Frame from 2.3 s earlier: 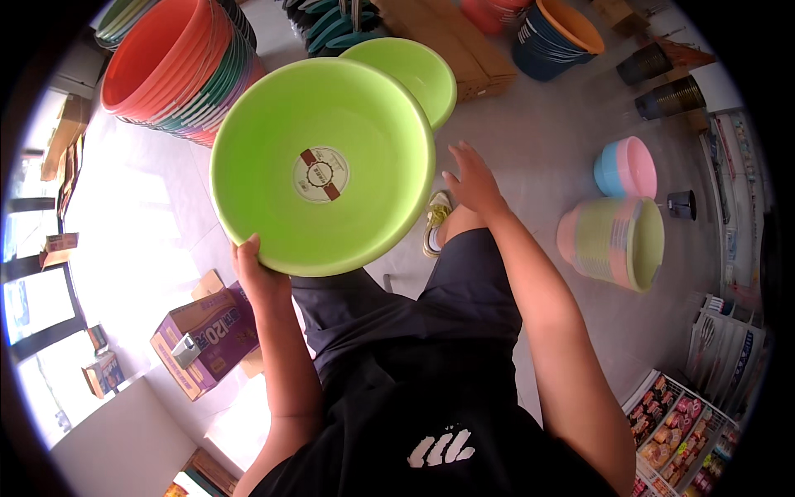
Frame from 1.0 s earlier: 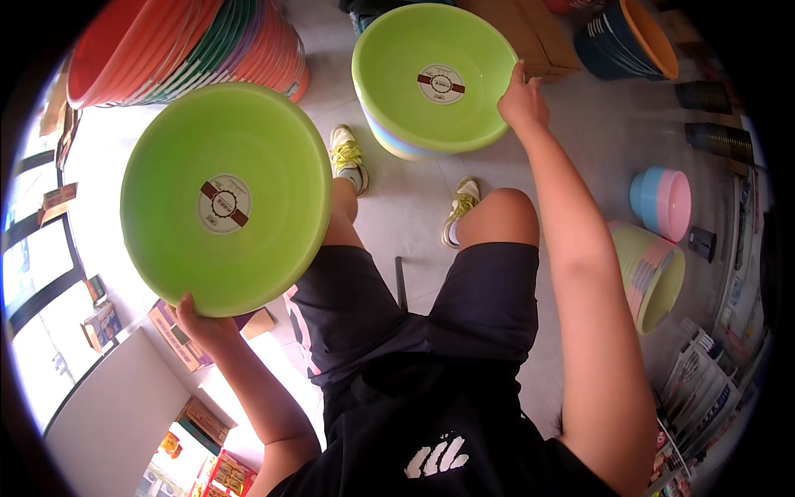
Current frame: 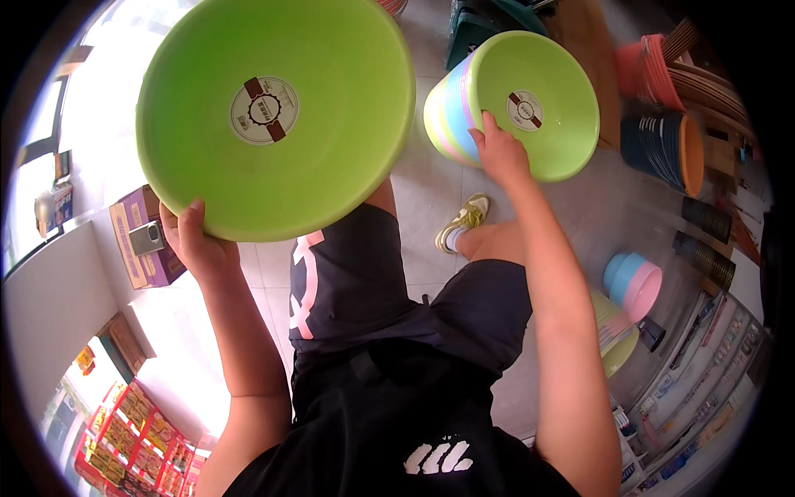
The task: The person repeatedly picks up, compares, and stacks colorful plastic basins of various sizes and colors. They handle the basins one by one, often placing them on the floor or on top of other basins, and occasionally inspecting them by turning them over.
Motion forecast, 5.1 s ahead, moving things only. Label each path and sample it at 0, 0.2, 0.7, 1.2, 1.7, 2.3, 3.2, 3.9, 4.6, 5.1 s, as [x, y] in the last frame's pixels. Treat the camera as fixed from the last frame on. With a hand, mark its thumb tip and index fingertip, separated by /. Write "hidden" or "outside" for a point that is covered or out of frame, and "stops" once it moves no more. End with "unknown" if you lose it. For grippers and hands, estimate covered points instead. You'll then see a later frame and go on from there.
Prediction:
lime green plastic basin: [273, 109] [262, 113] [259, 119] [406, 173] [524, 274] [598, 305] [543, 88] [580, 140] hidden hidden
lime green plastic basin: hidden hidden hidden hidden [420, 191] [458, 211] [243, 133] [451, 55] [514, 89] [514, 98]
stack of green, blue and pink basins: [499, 108] [494, 107] [495, 109] [578, 132] [578, 132] [578, 132] [578, 132] [578, 132] [578, 132] hidden
left hand: [194, 202]/[181, 175] [190, 205]/[179, 178] [191, 207]/[181, 176] [288, 213]/[286, 180] [427, 253]/[438, 267] [418, 229]/[426, 244] [156, 237]/[175, 251] [330, 67]/[345, 91] [472, 88]/[458, 103] [469, 90]/[452, 68]
right hand: [472, 132]/[484, 115] [482, 136]/[493, 120] [486, 143]/[492, 123] [472, 272]/[497, 241] [442, 323]/[462, 308] [587, 384]/[592, 359] [505, 139]/[515, 136] [500, 194]/[518, 175] [547, 281]/[549, 274] [578, 152]/[573, 149]

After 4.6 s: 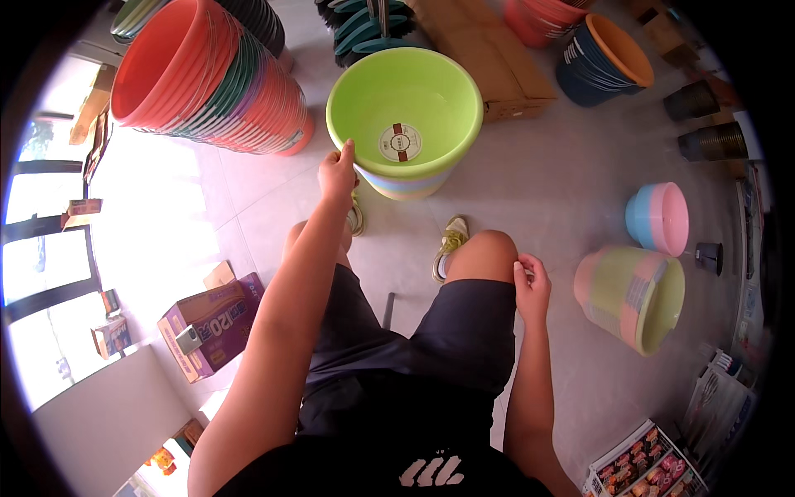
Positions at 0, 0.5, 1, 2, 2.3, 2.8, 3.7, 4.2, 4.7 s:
lime green plastic basin: [404, 114] [407, 121] [398, 150] [314, 179] [270, 181] [255, 192] stops
stack of green, blue and pink basins: [404, 184] hidden hidden [325, 188] [342, 183] [322, 202] stops
left hand: [349, 141]/[352, 158] [354, 143]/[344, 132] [372, 204]/[348, 189] [269, 220]/[263, 218] [274, 231]/[274, 233] [289, 237]/[258, 239] [310, 224]/[293, 229] [296, 217]/[284, 216] [292, 213]/[279, 207]
right hand: [519, 262]/[522, 255] [475, 127]/[482, 128] [455, 137]/[452, 122] [358, 176]/[381, 159] [318, 214]/[334, 188] [368, 236]/[376, 222] [409, 271]/[410, 261] [403, 280]/[404, 272] [425, 285]/[426, 278]

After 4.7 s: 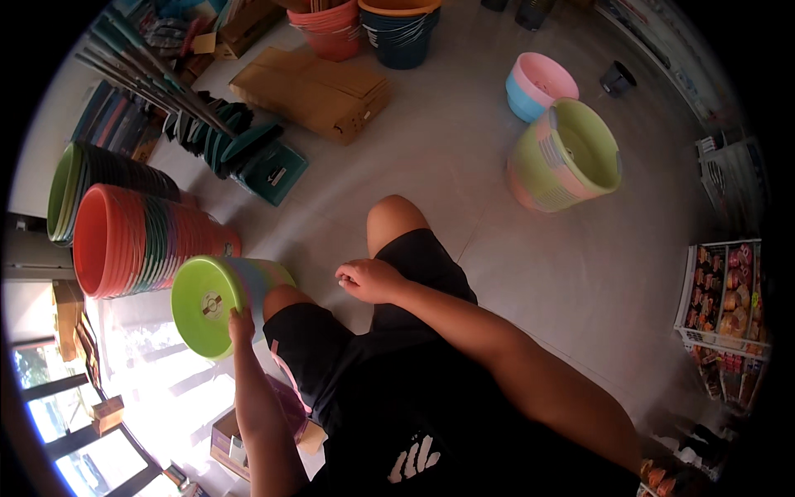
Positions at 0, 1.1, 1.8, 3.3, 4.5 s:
left hand: [244, 308]/[234, 311] [247, 310]/[238, 317] [249, 311]/[235, 312] [253, 310]/[236, 310] [387, 383]/[384, 300]
right hand: [341, 282]/[340, 277] [350, 281]/[349, 275] [352, 280]/[352, 273] [358, 286]/[357, 277] [366, 281]/[367, 272]

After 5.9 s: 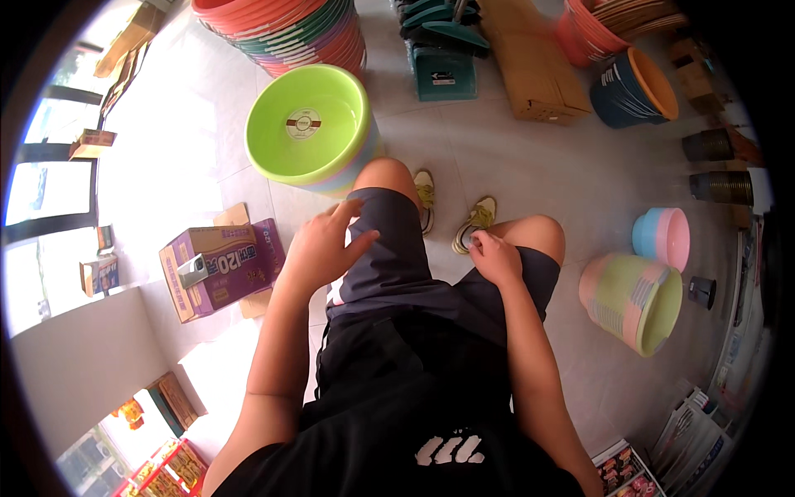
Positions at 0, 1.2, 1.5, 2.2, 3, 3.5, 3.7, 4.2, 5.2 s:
purple cardboard box: [219, 268] [221, 268] [220, 267] [222, 271] [219, 274] [227, 278] stops
left hand: [373, 238]/[360, 209] [225, 301]/[212, 316] [223, 301]/[218, 311] [228, 307]/[228, 310] [239, 314]/[238, 320] [183, 263]/[172, 280] [183, 256]/[177, 277] [184, 251]/[183, 269] [191, 260]/[179, 269]
right hand: [474, 246]/[476, 238] [446, 286]/[452, 284] [449, 284]/[455, 283] [447, 283]/[452, 277] [383, 243]/[390, 242] [392, 240]/[395, 238] [394, 248]/[400, 247] [387, 280]/[395, 282] [380, 314]/[384, 316]

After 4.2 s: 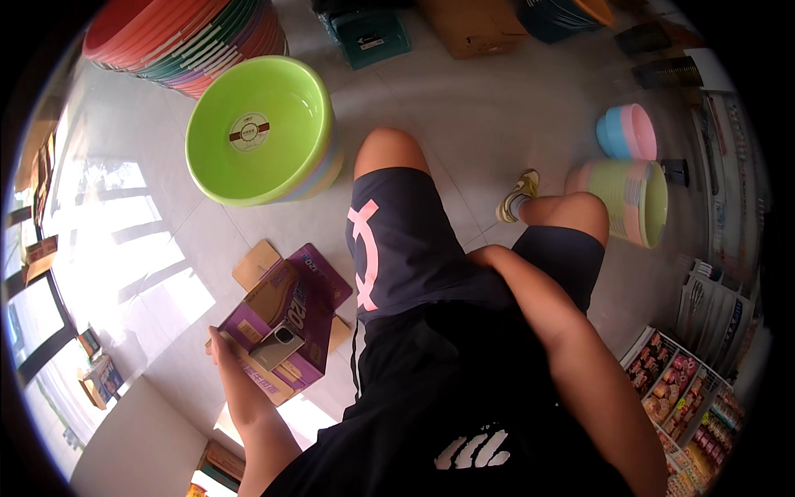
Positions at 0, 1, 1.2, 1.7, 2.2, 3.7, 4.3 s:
purple cardboard box: [281, 328] [281, 330] [286, 315] [304, 306] [422, 314] stops
nested pale green and pink basins with grey handles: [648, 205] [648, 205] [648, 205] [648, 205] [659, 217] [633, 196] [636, 196]
left hand: [210, 326]/[213, 345] [224, 331]/[211, 347] [235, 315]/[212, 332] [225, 299]/[209, 326] [302, 264]/[264, 251] [428, 301]/[419, 293] [416, 308]/[409, 298]
right hand: [457, 265]/[457, 264] [480, 299]/[475, 299] [499, 282]/[490, 278] [508, 265]/[498, 250] [636, 210]/[645, 204] [621, 240]/[625, 226] [610, 181]/[617, 181]

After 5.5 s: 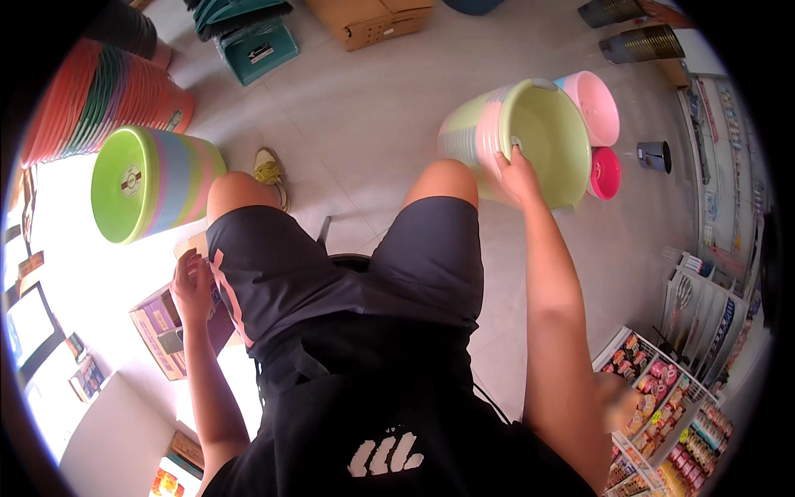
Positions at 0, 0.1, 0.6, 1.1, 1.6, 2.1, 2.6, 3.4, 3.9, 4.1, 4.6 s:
nested pale green and pink basins with grey handles: [540, 145] [541, 144] [542, 150] [540, 150] [538, 147] [542, 137] [543, 141] [541, 152] [540, 156] [550, 155] [611, 175]
stack of pale green and pink basins: [466, 139] [464, 137] [462, 137] [461, 137] [461, 138] [462, 136] [462, 138] [494, 105] stops
left hand: [199, 261]/[194, 252] [200, 261]/[195, 252] [206, 257]/[204, 250] [196, 248]/[193, 240] [193, 254]/[191, 247] [197, 256]/[196, 248] [297, 200]/[297, 190] [520, 127]/[489, 113] [506, 128]/[494, 115] [525, 127]/[509, 107] [580, 162]/[551, 97]
right hand: [497, 152]/[511, 147] [501, 151]/[514, 146] [500, 163]/[515, 155] [484, 176]/[512, 151] [489, 181]/[506, 153] [499, 168]/[518, 143] [509, 181]/[524, 152] [551, 220]/[568, 222] [548, 219]/[546, 217] [559, 224]/[558, 221] [613, 271]/[612, 258]

